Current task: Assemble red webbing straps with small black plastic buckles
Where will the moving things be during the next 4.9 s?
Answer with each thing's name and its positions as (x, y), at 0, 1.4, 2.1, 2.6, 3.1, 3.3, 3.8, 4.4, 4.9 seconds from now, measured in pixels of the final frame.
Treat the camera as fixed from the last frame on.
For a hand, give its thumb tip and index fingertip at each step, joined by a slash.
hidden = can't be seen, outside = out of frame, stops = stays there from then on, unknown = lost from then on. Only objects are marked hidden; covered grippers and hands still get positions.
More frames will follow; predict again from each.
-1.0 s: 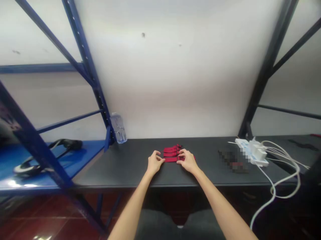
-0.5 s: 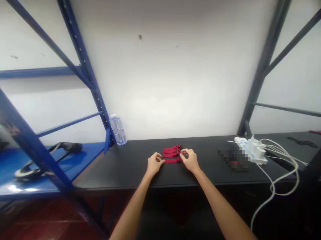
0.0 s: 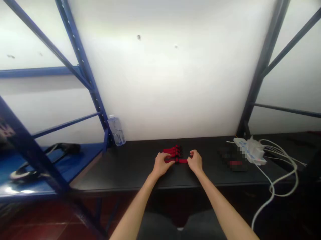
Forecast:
left hand: (173, 162)/(171, 157) (179, 166)/(179, 162) (176, 160)/(175, 157) (174, 160)/(174, 158) (174, 160)/(174, 158) (174, 161)/(174, 159) (177, 163)/(176, 160) stops
right hand: (191, 158)/(191, 153) (187, 157)/(186, 156) (183, 158)/(183, 153) (181, 156)/(180, 157) (179, 160)/(178, 159) (179, 161)/(178, 161) (179, 161)/(179, 159) (179, 160)/(179, 160) (184, 154)/(183, 155)

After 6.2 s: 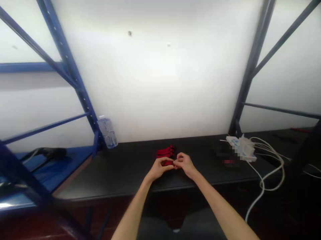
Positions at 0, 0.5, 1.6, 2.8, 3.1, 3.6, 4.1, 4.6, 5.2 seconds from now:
left hand: (174, 167)/(174, 161) (170, 159)/(169, 164) (167, 158)/(168, 162) (161, 164)/(159, 162) (161, 163)/(159, 161) (162, 161)/(158, 162) (161, 161)/(160, 157) (162, 161)/(161, 159) (145, 159)/(144, 155)
right hand: (174, 162)/(178, 159) (174, 160)/(177, 158) (171, 165)/(172, 160) (177, 163)/(179, 157) (178, 161)/(178, 156) (178, 159)/(180, 158) (178, 159)/(177, 157) (177, 158)/(177, 157) (190, 156)/(192, 151)

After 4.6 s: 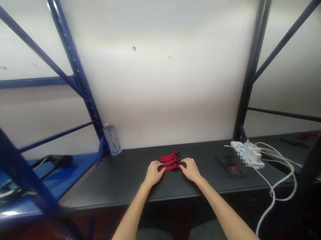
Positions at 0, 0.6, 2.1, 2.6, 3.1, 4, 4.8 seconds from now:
left hand: (166, 168)/(165, 165) (149, 166)/(148, 161) stops
right hand: (182, 165)/(181, 163) (194, 162)/(196, 157) unknown

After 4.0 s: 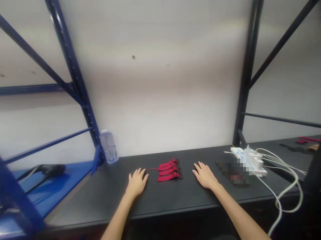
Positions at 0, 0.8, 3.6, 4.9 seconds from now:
left hand: (147, 175)/(145, 170) (148, 175)/(146, 170) (158, 199)/(161, 193) (147, 179)/(143, 171)

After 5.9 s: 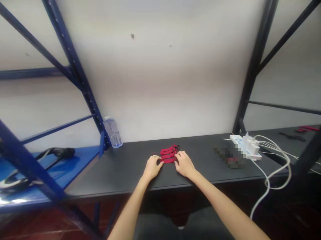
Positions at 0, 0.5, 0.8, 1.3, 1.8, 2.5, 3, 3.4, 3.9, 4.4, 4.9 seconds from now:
red webbing strap with black slider: (169, 161) (173, 160) (176, 155) (175, 157) stops
left hand: (164, 162)/(163, 161) (172, 160)/(171, 165) (173, 155)/(174, 161) (172, 157)/(173, 159) (174, 159)/(173, 160) (174, 159)/(174, 160) (175, 160)/(174, 158) (176, 162)/(173, 159) (174, 159)/(174, 158) (176, 160)/(177, 159) (176, 161)/(178, 161)

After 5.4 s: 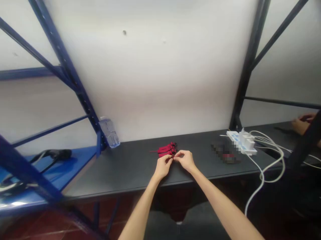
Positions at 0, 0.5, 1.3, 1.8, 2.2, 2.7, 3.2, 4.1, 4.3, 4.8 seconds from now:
red webbing strap with black slider: (172, 157) (171, 160) (166, 158) (165, 158) (161, 158) (165, 160) (169, 159) (161, 158) (163, 162) (162, 162)
small black plastic buckle: hidden hidden hidden (171, 157) (171, 158) (187, 152) (189, 151) stops
left hand: (173, 159)/(175, 160) (169, 160)/(170, 161) (161, 155)/(165, 156) (160, 155)/(164, 155) (155, 155)/(158, 156) (159, 155)/(162, 158) (167, 155)/(168, 155) unknown
right hand: (175, 158)/(176, 158) (174, 156)/(174, 157) (174, 158)/(172, 154) (171, 163)/(171, 156) (172, 161)/(172, 157) (187, 151)/(186, 150) (188, 149)/(187, 150) (173, 160)/(174, 164) (172, 163)/(174, 162) (175, 161)/(174, 164)

